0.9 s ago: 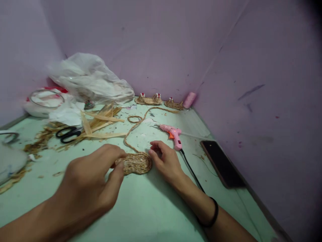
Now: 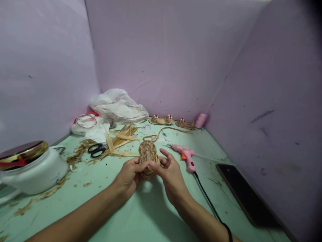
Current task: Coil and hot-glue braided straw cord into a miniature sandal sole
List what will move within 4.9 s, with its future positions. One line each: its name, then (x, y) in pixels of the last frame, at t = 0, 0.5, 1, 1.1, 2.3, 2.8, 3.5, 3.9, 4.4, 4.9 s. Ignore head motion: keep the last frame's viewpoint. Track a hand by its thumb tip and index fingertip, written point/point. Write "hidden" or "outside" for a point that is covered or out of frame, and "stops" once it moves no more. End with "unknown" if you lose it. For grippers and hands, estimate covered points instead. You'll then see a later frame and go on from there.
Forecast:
coiled braided straw sandal sole: (148, 158) (140, 155) (143, 159) (145, 160) (160, 160) (167, 157) (155, 163) (153, 162) (157, 167) (158, 167)
left hand: (150, 164)/(151, 160) (143, 160)/(142, 155) (147, 166)/(145, 159) (148, 168)/(147, 160) (153, 169)/(154, 160) (155, 167)/(151, 169) (153, 165)/(151, 164) (150, 165)/(147, 164) (156, 171)/(153, 167) (149, 168)/(148, 162)
right hand: (153, 161)/(161, 149) (183, 158)/(192, 160) (175, 159)/(170, 157) (174, 161)/(168, 159) (159, 170)/(158, 163) (166, 166)/(164, 159) (156, 175)/(157, 165) (172, 157)/(169, 163) (157, 174)/(158, 163) (158, 173)/(159, 163)

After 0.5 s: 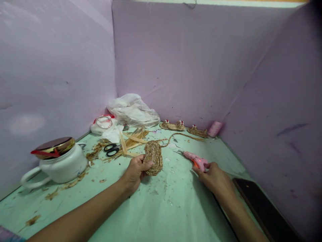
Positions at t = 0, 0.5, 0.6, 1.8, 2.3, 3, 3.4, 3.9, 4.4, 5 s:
coiled braided straw sandal sole: (153, 158) (156, 162) (158, 164) (174, 166) (181, 163) (168, 167) (166, 166) (170, 172) stops
left hand: (158, 163)/(155, 158) (161, 169)/(158, 163) (162, 171)/(160, 164) (167, 173)/(168, 165) (170, 171)/(165, 173) (167, 169)/(164, 168) (164, 169)/(160, 168) (170, 175)/(166, 172) (163, 172)/(160, 166) (153, 161)/(145, 167)
right hand: (195, 166)/(205, 169) (189, 166)/(184, 163) (188, 168)/(182, 165) (174, 175)/(172, 168) (181, 172)/(178, 165) (170, 179)/(170, 170) (185, 163)/(182, 169) (171, 179)/(171, 168) stops

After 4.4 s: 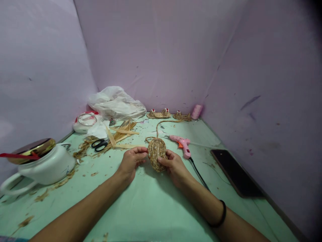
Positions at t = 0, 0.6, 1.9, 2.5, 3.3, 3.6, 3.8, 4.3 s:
coiled braided straw sandal sole: (157, 155) (157, 154) (159, 165) stops
left hand: (149, 155)/(147, 151) (138, 148)/(132, 154) (143, 201)/(125, 198) (145, 203)/(140, 194) (140, 166)/(146, 167) (138, 165)/(141, 171) (139, 162)/(137, 171) (125, 142)/(116, 154)
right hand: (156, 159)/(157, 151) (156, 158)/(157, 152) (139, 202)/(137, 203) (147, 199)/(151, 202) (150, 168)/(145, 167) (152, 171)/(143, 168) (151, 174)/(142, 167) (166, 153)/(163, 147)

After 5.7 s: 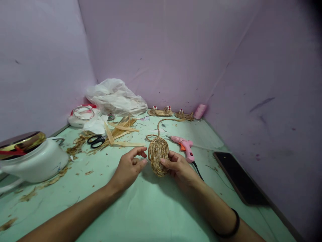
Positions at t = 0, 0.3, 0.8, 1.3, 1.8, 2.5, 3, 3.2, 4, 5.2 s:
coiled braided straw sandal sole: (158, 157) (159, 156) (151, 165) (147, 150) (148, 158) (153, 148) (141, 150) (150, 157) (158, 159) (145, 161)
left hand: (149, 160)/(147, 150) (151, 162)/(149, 156) (150, 163)/(148, 159) (143, 153)/(144, 150) (151, 165)/(152, 157) (149, 166)/(152, 156) (148, 160)/(145, 157) (157, 172)/(159, 164) (155, 165)/(149, 170) (141, 162)/(144, 166)
right hand: (160, 161)/(157, 154) (160, 161)/(157, 154) (155, 167)/(153, 149) (163, 153)/(158, 151) (158, 163)/(156, 154) (163, 155)/(162, 150) (164, 155)/(170, 145) (152, 171)/(154, 159) (155, 162)/(155, 159) (160, 164)/(157, 153)

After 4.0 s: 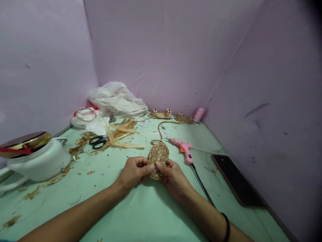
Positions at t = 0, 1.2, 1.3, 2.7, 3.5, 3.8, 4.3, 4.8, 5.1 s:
coiled braided straw sandal sole: (158, 160) (145, 162) (145, 162) (150, 153) (150, 155) (148, 154) (152, 158) (160, 161) (161, 161)
left hand: (155, 165)/(149, 170) (142, 163)/(145, 167) (142, 163)/(144, 166) (145, 162)/(143, 167) (150, 161)/(145, 167) (149, 160)/(144, 166) (152, 163)/(145, 170) (152, 167)/(150, 161) (154, 167)/(150, 170)
right hand: (155, 162)/(155, 160) (160, 164)/(157, 154) (160, 166)/(157, 154) (156, 164)/(159, 158) (158, 157)/(157, 160) (164, 152)/(168, 161) (170, 148)/(166, 149) (160, 163)/(158, 157) (158, 161)/(158, 156)

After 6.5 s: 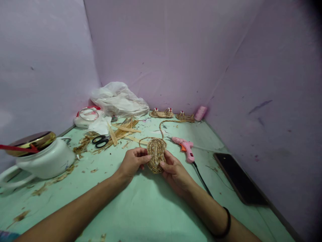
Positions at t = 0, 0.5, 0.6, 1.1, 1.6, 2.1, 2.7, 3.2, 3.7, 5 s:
coiled braided straw sandal sole: (156, 155) (156, 161) (157, 161) (153, 165) (152, 164) (153, 165) (155, 165) (153, 172) (153, 177) (164, 176)
left hand: (155, 157)/(151, 156) (155, 161)/(150, 163) (157, 163)/(152, 162) (156, 162)/(151, 160) (154, 160)/(151, 158) (155, 162)/(152, 159) (157, 165)/(153, 163) (156, 171)/(152, 171) (146, 177)/(149, 175) (159, 184)/(159, 186)
right hand: (158, 163)/(156, 149) (160, 158)/(159, 155) (160, 159)/(159, 154) (158, 163)/(155, 157) (161, 157)/(157, 158) (158, 161)/(157, 162) (160, 161)/(157, 161) (159, 160)/(161, 158) (161, 193)/(161, 186) (166, 184)/(158, 183)

